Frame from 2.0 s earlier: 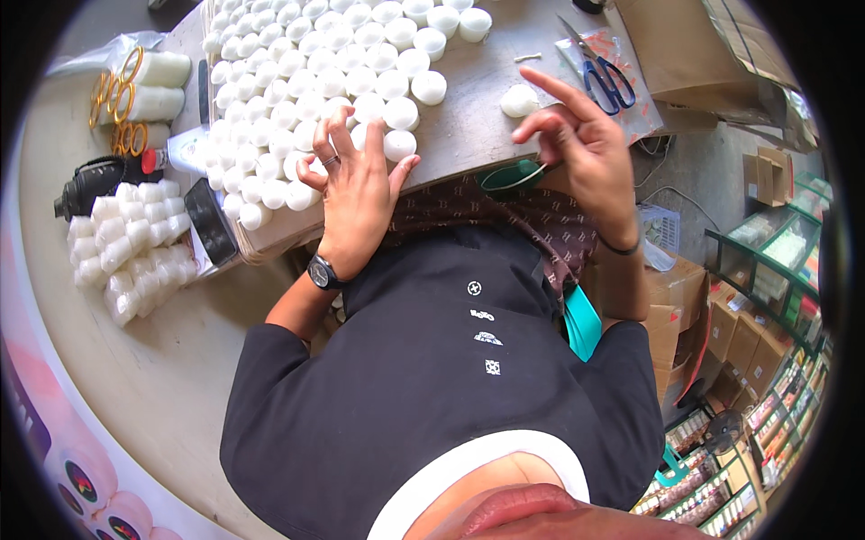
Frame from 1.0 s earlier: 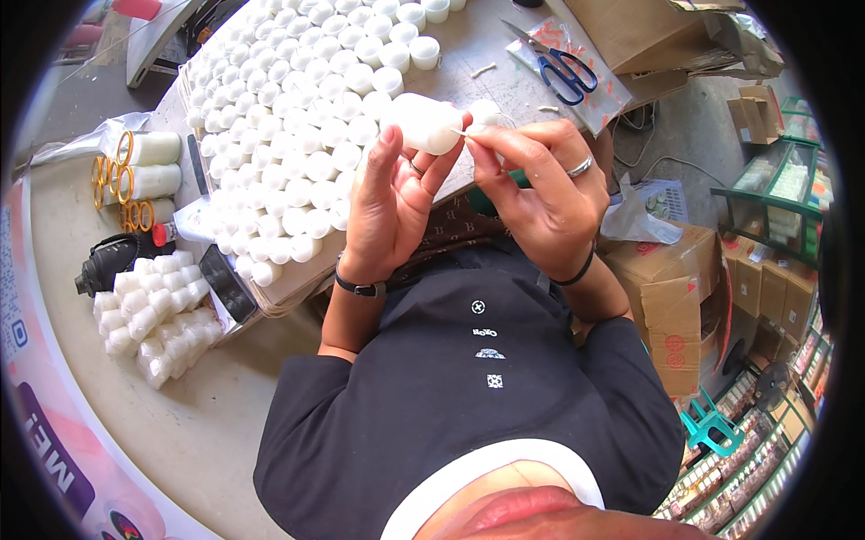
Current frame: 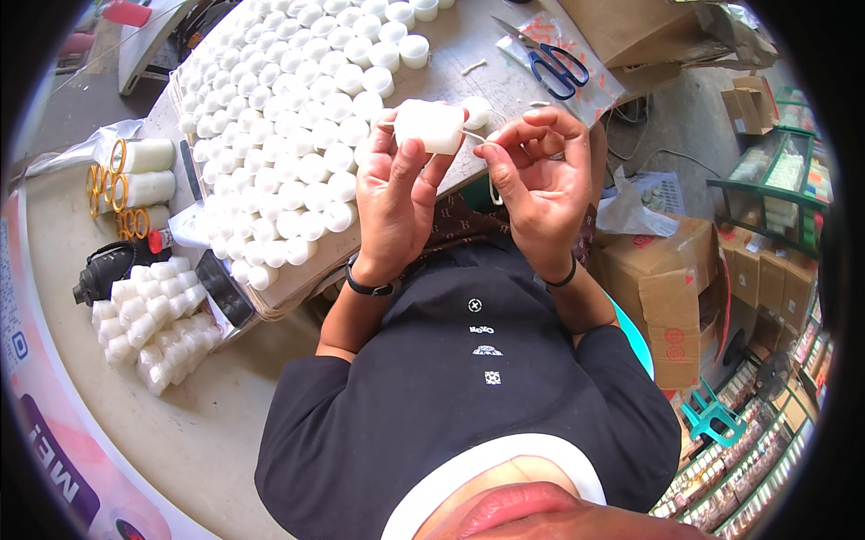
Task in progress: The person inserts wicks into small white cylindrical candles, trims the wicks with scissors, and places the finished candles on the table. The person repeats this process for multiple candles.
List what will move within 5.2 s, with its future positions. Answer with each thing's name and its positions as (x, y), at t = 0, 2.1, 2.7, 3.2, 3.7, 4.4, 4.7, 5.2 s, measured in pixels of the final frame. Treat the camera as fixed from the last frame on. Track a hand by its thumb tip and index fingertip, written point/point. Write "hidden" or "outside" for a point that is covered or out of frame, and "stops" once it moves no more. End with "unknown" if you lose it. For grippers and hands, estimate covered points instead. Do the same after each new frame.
small white cylindrical candle: (474, 112) (429, 79) (458, 122) (514, 176) (456, 182) (491, 93) (451, 229) (542, 102)
small white cylindrical candle: (430, 127) (419, 50) (447, 109) (519, 178) (487, 165) (487, 127) (470, 205) (547, 97)
long white wick string: (484, 146) (644, 179) (563, 69) (593, 101) (566, 70) (529, 7) (529, 37) (513, 54)
left hand: (412, 138)/(416, 103) outside/(438, 16) (508, 54)/(489, 52) (500, 147)/(554, 145) (489, 135)/(473, 123) (489, 109)/(422, 101) (476, 140)/(443, 125) (477, 69)/(533, 60)

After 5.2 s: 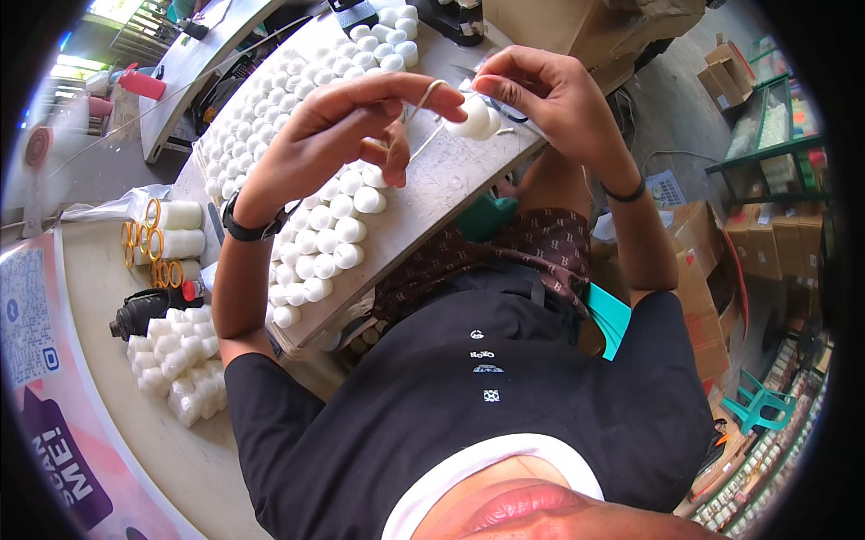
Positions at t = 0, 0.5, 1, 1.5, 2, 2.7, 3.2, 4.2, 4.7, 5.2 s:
small white cylindrical candle: (484, 124) (475, 199) (450, 184) (492, 169) (520, 195) (445, 186) (452, 184) (477, 208) (465, 206) (455, 190)
small white cylindrical candle: (466, 116) (475, 143) (445, 152) (474, 171) (463, 151) (479, 138) (476, 135) (492, 170) (486, 173) (462, 167)
long white wick string: (432, 92) (391, 128) (386, 137) (509, 183) (494, 141) (463, 150) (496, 117) (493, 98) (512, 95) (486, 46)
left hand: (394, 110)/(443, 91) (372, 264)/(444, 58) (364, 212)/(440, 109) (495, 214)/(535, 141) (452, 91)/(465, 104) (390, 97)/(493, 98) (440, 120)/(479, 112) (483, 136)/(501, 139) (488, 153)/(510, 169) (470, 129)/(492, 133)
right hand: (486, 92)/(478, 82) (458, 172)/(425, 165) (473, 88)/(458, 95) (490, 141)/(454, 187) (507, 148)/(440, 133) (446, 163)/(464, 144) (513, 114)/(515, 114) (509, 4)/outside unknown

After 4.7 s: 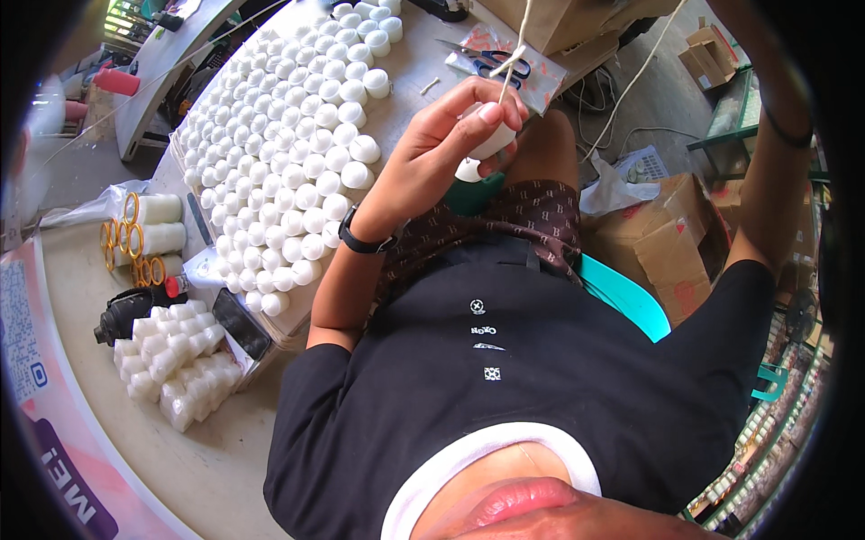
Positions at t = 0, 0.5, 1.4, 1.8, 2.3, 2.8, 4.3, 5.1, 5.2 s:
small white cylindrical candle: (469, 167) (461, 149) (441, 168) (437, 163) hidden hidden (452, 146) (444, 112) (456, 101)
small white cylindrical candle: (489, 134) (468, 125) (438, 134) (434, 133) (434, 125) (433, 117) (459, 113) (443, 79) (450, 74)
long white wick string: (515, 57) (492, 6) (487, 71) (480, 56) (464, 40) (475, 50) (475, 75) (466, 32) (468, 16)
left hand: (492, 112)/(513, 130) (471, 91)/(492, 96) (444, 76)/(473, 82) (438, 76)/(468, 83) (436, 79)/(457, 84) (472, 86)/(487, 87) (464, 90)/(456, 66) (437, 52)/(433, 27) (441, 49)/(435, 13)

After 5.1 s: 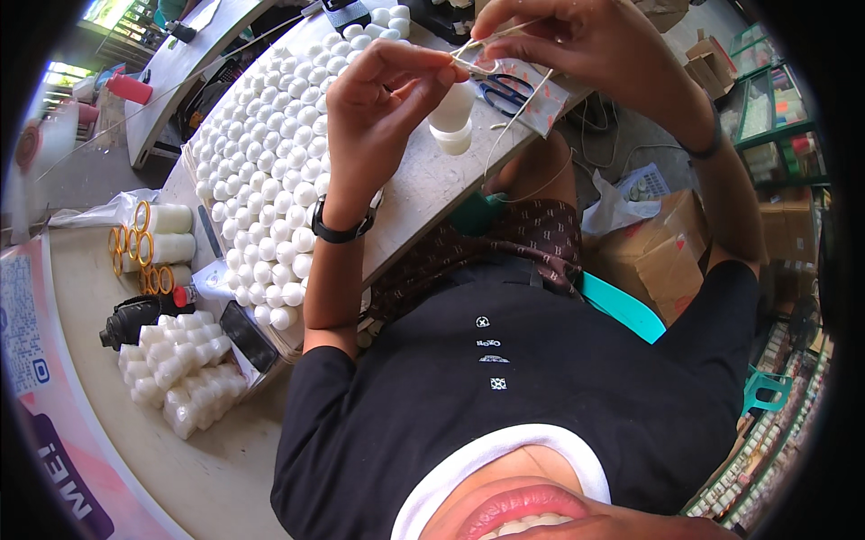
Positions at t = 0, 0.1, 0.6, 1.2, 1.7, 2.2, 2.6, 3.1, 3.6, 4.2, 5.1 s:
small white cylindrical candle: (453, 138) (463, 128) (466, 136) (439, 154) (441, 132) (433, 139) (451, 145) (440, 160) (432, 148) (441, 160) (436, 141)
small white cylindrical candle: (451, 107) (458, 102) (466, 106) (447, 129) (447, 106) (439, 109) (450, 113) (450, 119) (438, 114) (449, 127) (451, 110)
long white wick string: (473, 62) (475, 47) (478, 69) (465, 80) (455, 70) (450, 62) (449, 69) (458, 69) (455, 60) (463, 76) (454, 58)
left hand: (447, 81)/(442, 57) (450, 78)/(444, 42) (458, 81)/(459, 56) (436, 99)/(441, 81) (441, 81)/(437, 60) (435, 69)/(431, 49) (435, 81)/(427, 55) (447, 90)/(439, 62) (438, 77)/(388, 25) (451, 91)/(429, 31) (448, 73)/(401, 23)
right hand: (502, 52)/(499, 37) (495, 48)/(486, 32) (490, 48)/(484, 32) (504, 54)/(498, 40) (480, 60)/(472, 55) (472, 55)/(446, 42) (465, 54)/(458, 44) (458, 51)/(441, 39) (475, 47)/(477, 31) (482, 78)/(468, 70) (475, 67)/(475, 66)

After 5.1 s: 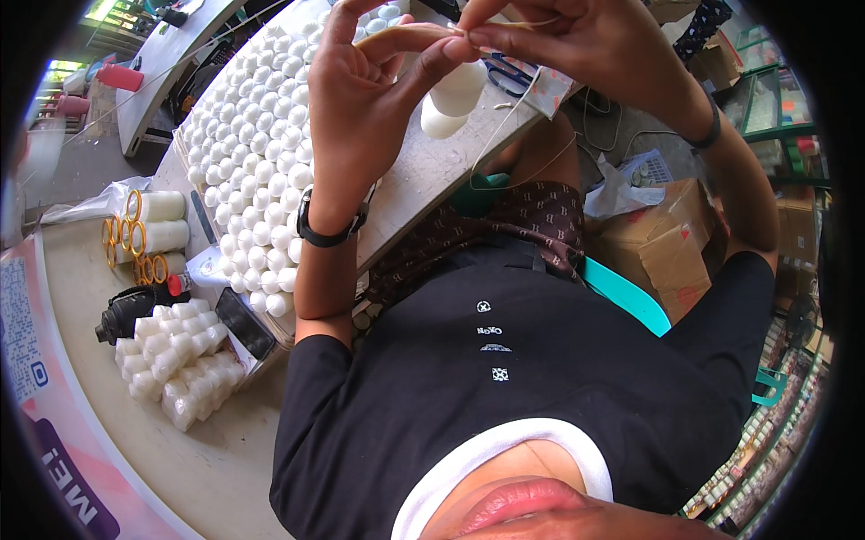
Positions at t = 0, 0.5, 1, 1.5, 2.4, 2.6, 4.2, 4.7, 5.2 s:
small white cylindrical candle: (442, 120) (438, 122) (433, 132) (433, 133) (428, 125) (433, 130) (445, 106) (438, 100) (438, 100)
small white cylindrical candle: (458, 88) (455, 89) (454, 101) (447, 103) (445, 100) (446, 102) (437, 84) (427, 76) (427, 76)
long white wick string: (462, 32) (470, 44) (479, 35) (476, 32) (458, 43) (460, 44) (565, 14) (568, 67) (545, 145)
left hand: (456, 48)/outside (451, 52)/(422, 2) (464, 69)/(470, 40) (456, 69)/(458, 37) (448, 70)/(454, 54) (449, 74)/(456, 55) (437, 65)/(445, 56) (539, 86)/(540, 57) (473, 173)/(475, 168)
right hand: (487, 42)/(487, 41) (490, 37)/(454, 33) (517, 23)/(494, 22) (524, 8)/(510, 4) (487, 22)/(475, 20) (492, 17)/(480, 15) unknown

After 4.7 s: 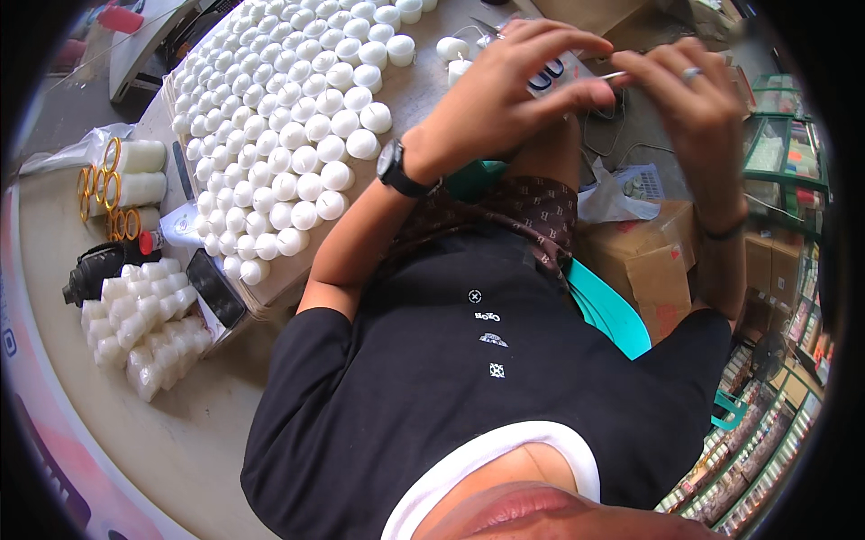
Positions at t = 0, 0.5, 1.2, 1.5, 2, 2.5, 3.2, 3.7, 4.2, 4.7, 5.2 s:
small white cylindrical candle: (337, 177) (337, 177) (336, 176) (335, 175) (376, 126) (424, 103) (426, 111) (423, 114) (479, 138) (476, 125) hidden
long white wick string: (612, 76) (556, 142) (515, 176) (476, 157) (460, 141) (464, 130) (479, 120) (462, 132) (474, 89) (463, 51) (451, 15)
left hand: (577, 86)/(585, 58) (482, 159)/(485, 154) (415, 176)/(385, 148) (355, 191)/(318, 170) (370, 141)/(361, 119) (395, 116)/(429, 104) (410, 127)/(424, 111) (415, 133)/(414, 108) (485, 177)/(471, 113) (511, 142)/(504, 111) outside
right hand: (661, 79)/(643, 52) (658, 89)/(654, 82) (701, 109)/(688, 86) (600, 83)/(585, 64) (488, 98)/(476, 82) (469, 118)/(467, 94) (465, 132)/(481, 84) (469, 134)/(474, 117) (497, 121)/(496, 105) unknown

